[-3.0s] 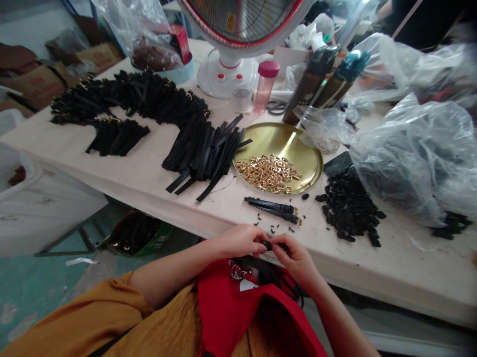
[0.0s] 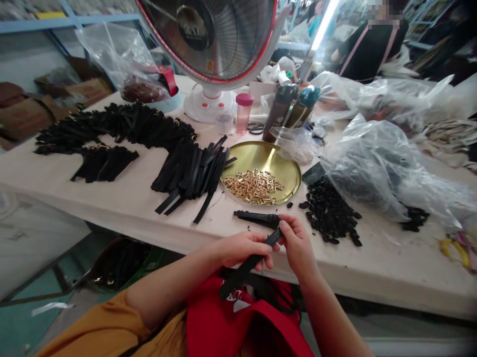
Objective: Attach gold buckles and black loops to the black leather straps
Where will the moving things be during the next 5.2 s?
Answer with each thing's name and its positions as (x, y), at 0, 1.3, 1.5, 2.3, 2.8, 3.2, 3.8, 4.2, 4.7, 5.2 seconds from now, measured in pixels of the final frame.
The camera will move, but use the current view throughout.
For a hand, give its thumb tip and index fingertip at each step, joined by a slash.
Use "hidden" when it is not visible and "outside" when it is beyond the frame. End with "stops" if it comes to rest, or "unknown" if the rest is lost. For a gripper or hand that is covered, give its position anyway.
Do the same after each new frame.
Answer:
black leather strap: (250, 264) (252, 249) (253, 242) (265, 231) (266, 237) (267, 231) (263, 224) (253, 206) (247, 206) (228, 203)
small black loop: hidden (286, 219) (280, 219) (270, 228) (271, 234) (270, 229) hidden hidden hidden hidden
left hand: (271, 252)/(276, 251) (268, 234)/(274, 236) (262, 236)/(270, 237) (264, 234)/(266, 243) (267, 239)/(266, 247) (267, 234)/(266, 241) (261, 226)/(263, 219) (251, 209)/(252, 214) (253, 210)/(252, 207) (233, 208)/(233, 207)
right hand: (283, 221)/(280, 218) (289, 216)/(288, 218) (285, 218)/(282, 219) (276, 227)/(273, 229) (275, 232)/(273, 229) (273, 230)/(272, 225) (278, 219)/(273, 216) (273, 197)/(275, 199) (272, 209)/(274, 210) (250, 210)/(251, 213)

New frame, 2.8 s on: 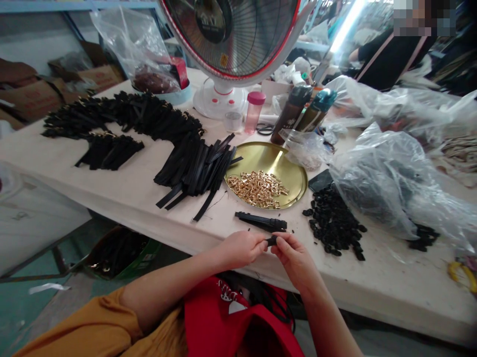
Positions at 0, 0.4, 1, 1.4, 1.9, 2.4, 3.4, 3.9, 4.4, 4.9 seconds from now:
black leather strap: (268, 242) (269, 236) (266, 228) (257, 209) (250, 208) (231, 203) (242, 218) (253, 232) stops
gold buckle: hidden hidden hidden hidden hidden hidden (261, 227) (267, 234) (259, 235) (261, 238)
left hand: (269, 245)/(267, 253) (270, 239)/(267, 247) (264, 231)/(266, 223) (254, 212)/(255, 217) (256, 213)/(255, 210) (236, 209)/(236, 208) (253, 223)/(249, 228) (256, 239)/(254, 239) (254, 239)/(256, 240) (253, 245)/(259, 244)
right hand: (278, 239)/(276, 235) (276, 236)/(275, 231) (282, 225)/(277, 221) (277, 201)/(279, 203) (276, 213)/(277, 214) (253, 212)/(253, 215) (258, 229)/(255, 231) (258, 237)/(260, 243) (259, 234)/(259, 237) (258, 242)/(258, 235)

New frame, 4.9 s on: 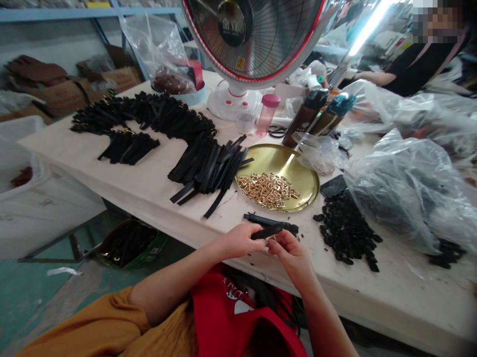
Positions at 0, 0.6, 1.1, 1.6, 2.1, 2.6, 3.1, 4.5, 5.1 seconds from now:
black leather strap: (263, 234) (267, 235) (273, 240) (272, 239) (269, 240) (275, 239) (277, 240) (271, 242) (269, 246)
gold buckle: (271, 238) (271, 232) (270, 242) (270, 242) (275, 239) (272, 241) (273, 244) (268, 248) (267, 252)
left hand: (263, 244)/(268, 243) (270, 240)/(272, 242) (272, 246)/(266, 248) (273, 248)/(267, 250) (277, 246)/(273, 243) (278, 247)/(270, 246) (274, 245)/(274, 247) (271, 246)/(265, 252) (270, 252)/(264, 256)
right hand: (269, 242)/(269, 235) (273, 235)/(273, 233) (277, 242)/(277, 250) (277, 240)/(275, 246) (284, 236)/(280, 241) (276, 241)/(276, 239) (277, 243)/(276, 239) (276, 245)/(273, 252) (272, 248)/(271, 249)

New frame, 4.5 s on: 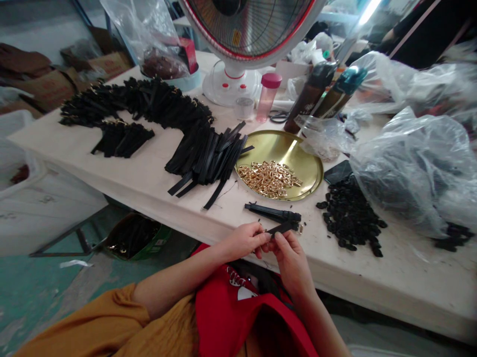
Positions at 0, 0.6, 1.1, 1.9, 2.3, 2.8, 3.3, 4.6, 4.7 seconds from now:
left hand: (273, 236)/(267, 242) (271, 241)/(265, 245) (271, 243)/(266, 245) (268, 248)/(264, 251) (267, 243)/(262, 251) (267, 242)/(263, 251) (270, 243)/(264, 251) (276, 233)/(272, 238) (276, 234)/(273, 238)
right hand: (277, 235)/(275, 241) (273, 237)/(273, 238) (272, 236)/(271, 238) (269, 242)/(270, 241) (270, 240)/(270, 246) (273, 240)/(273, 245) (271, 238)/(272, 240) (338, 222)/(339, 224) (338, 222)/(340, 223)

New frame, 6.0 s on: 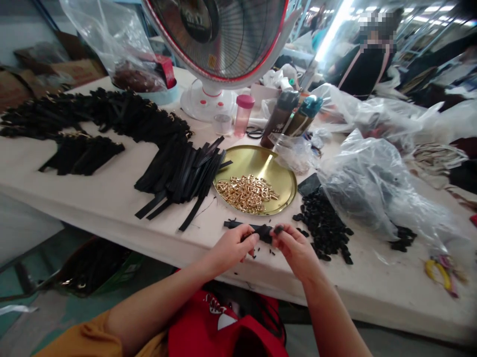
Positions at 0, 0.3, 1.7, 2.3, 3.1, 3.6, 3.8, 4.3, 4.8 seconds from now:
black leather strap: (252, 234) (248, 238) (249, 255) (249, 257) (252, 257) (243, 272) (242, 269) (242, 271) (241, 281)
gold buckle: hidden hidden (254, 258) (254, 258) (253, 258) (256, 270) (255, 269) (260, 269) (262, 275)
small black loop: (278, 230) (262, 244) (260, 248) (257, 256) (258, 258) (250, 275) (249, 268) (246, 271) (242, 282)
left hand: (258, 239)/(256, 244) (253, 240)/(251, 246) (249, 259)/(245, 264) (253, 261)/(252, 268) (248, 260)/(247, 266) (248, 275)/(243, 274) (241, 276)/(241, 270) (245, 283)/(248, 269) (239, 287)/(246, 274)
right hand: (278, 230)/(276, 230) (263, 239)/(258, 234) (263, 251)/(263, 250) (261, 256)/(258, 251) (271, 255)/(262, 256) (252, 274)/(250, 275) (257, 263)/(252, 264) (249, 268)/(252, 269) (246, 282)/(246, 288)

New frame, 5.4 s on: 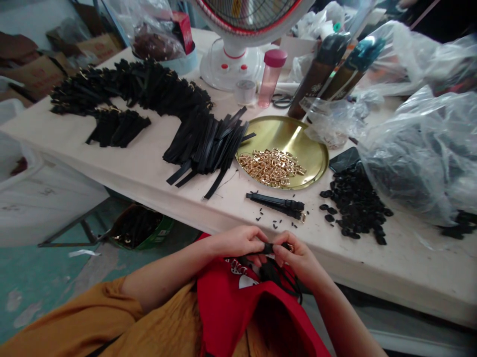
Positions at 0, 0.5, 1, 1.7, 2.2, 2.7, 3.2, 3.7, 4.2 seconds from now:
left hand: (265, 248)/(268, 248) (265, 248)/(257, 258) (266, 250)/(259, 252) (265, 250)/(262, 256) stops
right hand: (274, 247)/(277, 250) (271, 250)/(274, 253) (272, 239)/(273, 243) (273, 240)/(274, 245) (275, 237)/(274, 242) (270, 237)/(271, 242) (271, 240)/(271, 245) (272, 245)/(269, 244) (277, 241)/(274, 236)

